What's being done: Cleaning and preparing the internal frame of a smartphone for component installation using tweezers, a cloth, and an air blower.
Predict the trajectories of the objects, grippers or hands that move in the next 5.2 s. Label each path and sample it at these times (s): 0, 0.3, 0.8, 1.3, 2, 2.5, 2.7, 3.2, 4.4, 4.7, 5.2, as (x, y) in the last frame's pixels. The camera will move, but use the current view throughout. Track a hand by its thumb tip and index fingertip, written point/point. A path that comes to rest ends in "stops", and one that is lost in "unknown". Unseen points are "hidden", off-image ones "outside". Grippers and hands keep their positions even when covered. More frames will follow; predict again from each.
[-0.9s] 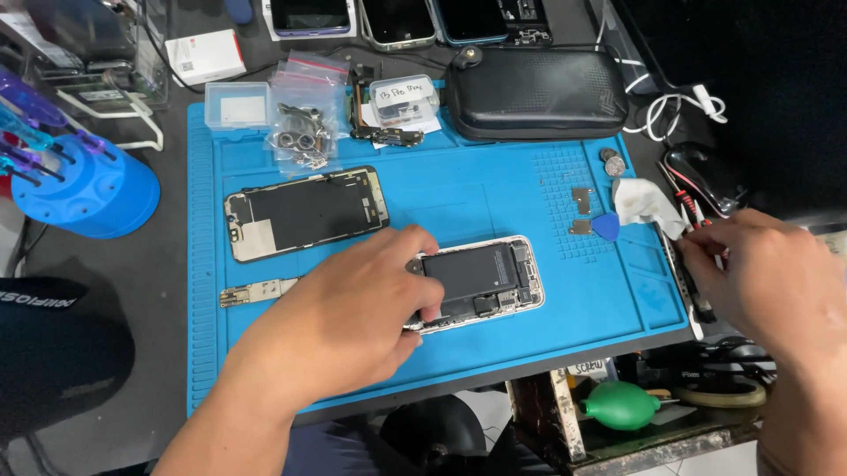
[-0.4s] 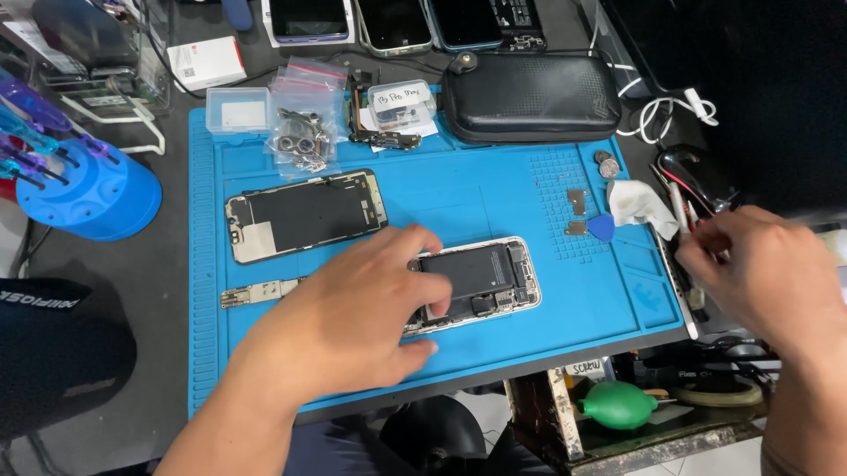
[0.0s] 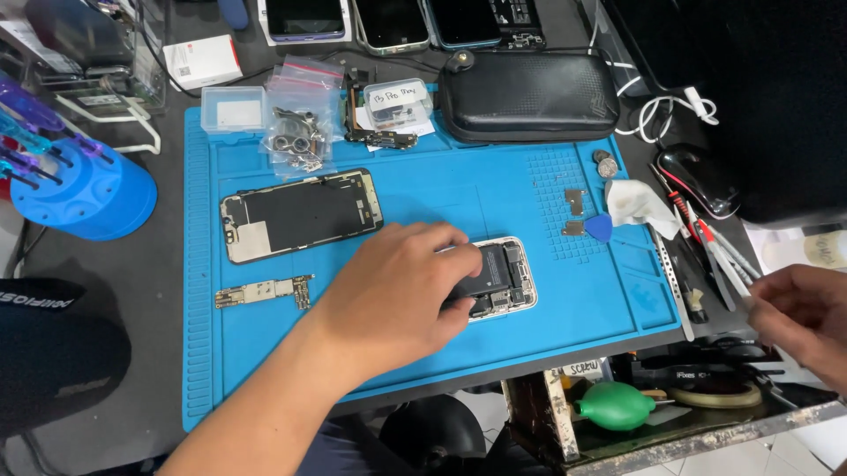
thin white pry stick: (735, 279) (688, 300) (550, 283) (537, 285) (541, 285) (544, 290) (544, 289) (544, 291) (533, 290) (529, 289) (522, 303)
left hand: (469, 301)/(471, 278) (466, 295)/(468, 274) (461, 290)/(465, 274) (465, 293)/(470, 278) (450, 294)/(457, 303) (446, 296)/(460, 305) (443, 297)/(462, 306) (455, 290)/(459, 304) (395, 244)/(419, 220) (404, 266)/(412, 272) (398, 294)/(435, 295)
right hand: (742, 304)/(744, 305) (710, 326)/(675, 288) (539, 298)/(519, 275) (532, 294)/(517, 271) (530, 297)/(521, 275) (530, 298)/(522, 277) (531, 298)/(522, 280) (531, 299)/(523, 282) (535, 298)/(531, 282) (545, 300)/(527, 277) (538, 316)/(532, 301)

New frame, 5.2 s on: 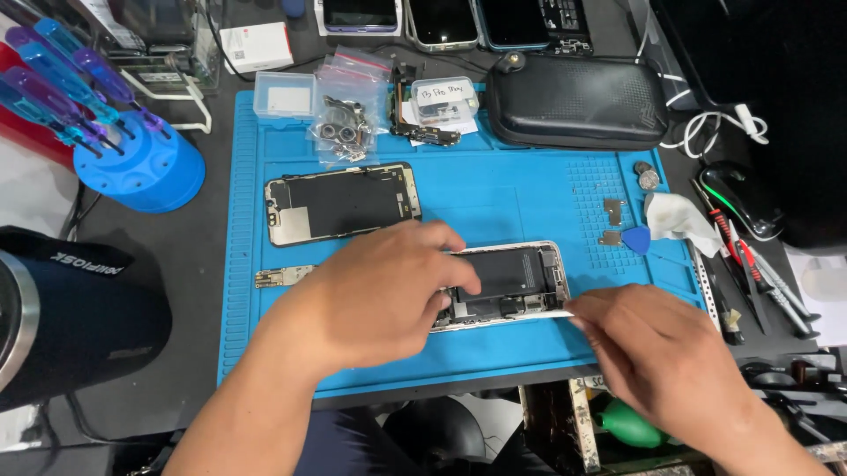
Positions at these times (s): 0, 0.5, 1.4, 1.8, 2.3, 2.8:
thin white pry stick: (562, 313) (543, 354) (535, 369) (493, 332) (464, 314) (463, 317)
left hand: (437, 293)/(471, 298) (425, 326)/(458, 308) (418, 325)/(453, 296) (427, 328)/(449, 282) (420, 325)/(440, 279) (419, 325)/(438, 280)
right hand: (579, 328)/(574, 312) (529, 330)/(521, 316) (528, 344)/(510, 318) (483, 327)/(451, 309) (465, 319)/(453, 299) (459, 322)/(460, 307)

